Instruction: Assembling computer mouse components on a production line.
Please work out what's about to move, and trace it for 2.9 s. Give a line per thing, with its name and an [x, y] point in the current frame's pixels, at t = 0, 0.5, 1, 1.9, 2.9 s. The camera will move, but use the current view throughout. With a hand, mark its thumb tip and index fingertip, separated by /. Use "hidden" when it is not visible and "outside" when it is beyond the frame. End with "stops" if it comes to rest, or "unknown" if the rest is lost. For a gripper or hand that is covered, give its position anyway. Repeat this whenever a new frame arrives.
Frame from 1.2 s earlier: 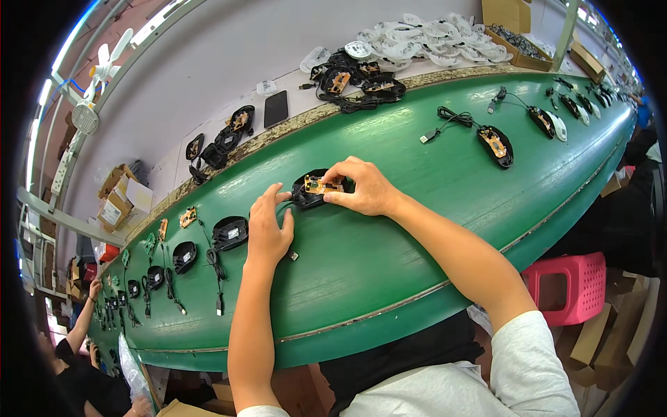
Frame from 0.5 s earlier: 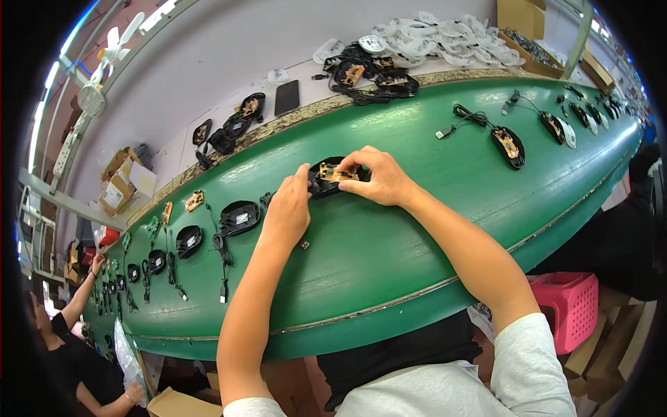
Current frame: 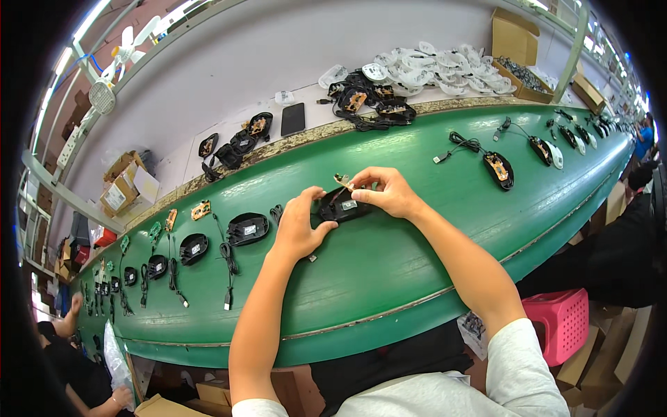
orange mouse circuit board: [345, 183] [350, 211] [342, 215] [356, 219] [366, 212]
black mouse bottom shell: [345, 205] [344, 218] [341, 218] [355, 219] [365, 213]
left hand: [330, 223]/[321, 194] [330, 237]/[324, 220] [334, 233]/[328, 211] [346, 237]/[348, 223] [351, 234]/[357, 215]
right hand: [353, 199]/[350, 188] [361, 217]/[351, 207] [362, 216]/[349, 210] [384, 220]/[369, 217] [396, 212]/[384, 210]

